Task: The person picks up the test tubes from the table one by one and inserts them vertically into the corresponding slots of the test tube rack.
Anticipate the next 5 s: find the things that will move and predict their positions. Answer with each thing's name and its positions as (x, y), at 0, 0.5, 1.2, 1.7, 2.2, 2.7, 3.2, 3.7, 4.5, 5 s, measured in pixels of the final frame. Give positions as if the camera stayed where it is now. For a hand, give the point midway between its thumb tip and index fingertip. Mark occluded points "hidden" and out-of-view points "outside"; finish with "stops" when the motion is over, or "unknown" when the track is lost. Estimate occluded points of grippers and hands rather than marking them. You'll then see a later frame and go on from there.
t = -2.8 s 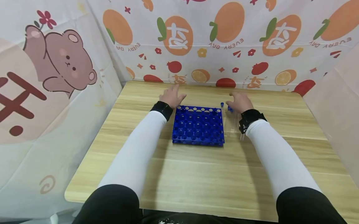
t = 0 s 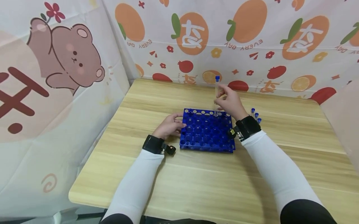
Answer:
clear test tube with blue cap: (217, 95) (193, 96) (186, 105) (185, 105) (188, 102) stops
right hand: (206, 92) (183, 94) (176, 103) (176, 103) (183, 102) (214, 101) (235, 111) (230, 122) (226, 125) (224, 124)

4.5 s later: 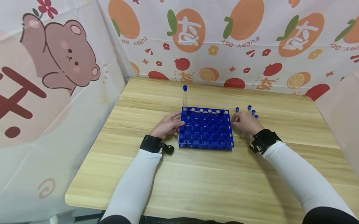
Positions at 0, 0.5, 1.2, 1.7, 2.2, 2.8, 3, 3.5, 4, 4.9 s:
clear test tube with blue cap: (236, 121) (235, 121) (238, 109) (240, 104) (238, 98) (223, 94) (219, 92) (203, 90) (195, 96) (192, 102)
right hand: (223, 123) (222, 122) (227, 113) (231, 106) (229, 94) (212, 93) (206, 92) (192, 92) (184, 95) (181, 104)

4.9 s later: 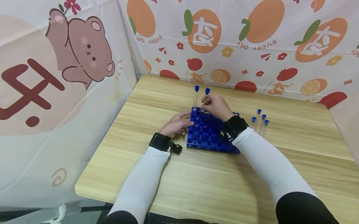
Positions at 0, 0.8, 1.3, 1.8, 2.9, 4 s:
left hand: (184, 118) (184, 118) (184, 118) (184, 118) (184, 119) (184, 126)
right hand: (192, 104) (192, 105) (192, 105) (192, 104) (200, 105) (229, 104)

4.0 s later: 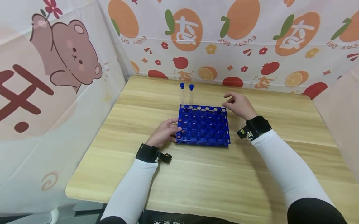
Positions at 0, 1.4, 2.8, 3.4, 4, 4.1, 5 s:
clear test tube with blue cap: (250, 128) (250, 128) (257, 128) (259, 127) (255, 113) (254, 110) (230, 100)
right hand: (214, 101) (248, 117) (249, 117) (254, 116) (252, 100) (251, 97) (226, 86)

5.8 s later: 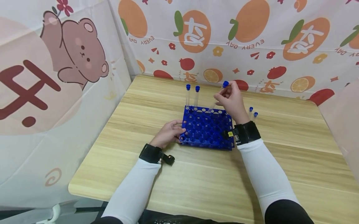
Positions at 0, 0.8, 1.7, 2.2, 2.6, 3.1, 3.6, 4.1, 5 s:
clear test tube with blue cap: (217, 99) (209, 99) (205, 103) stops
right hand: (209, 90) (199, 90) (194, 97) (195, 99) (195, 100) (195, 102) (194, 104) stops

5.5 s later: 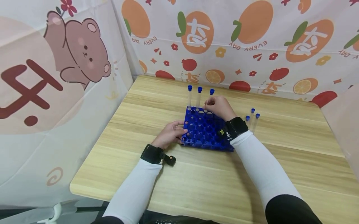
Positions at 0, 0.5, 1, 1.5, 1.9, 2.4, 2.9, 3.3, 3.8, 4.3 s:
right hand: (195, 107) (195, 104) (196, 102) (197, 104) (197, 103) (197, 102) (222, 103) (241, 111) (244, 118) (248, 120)

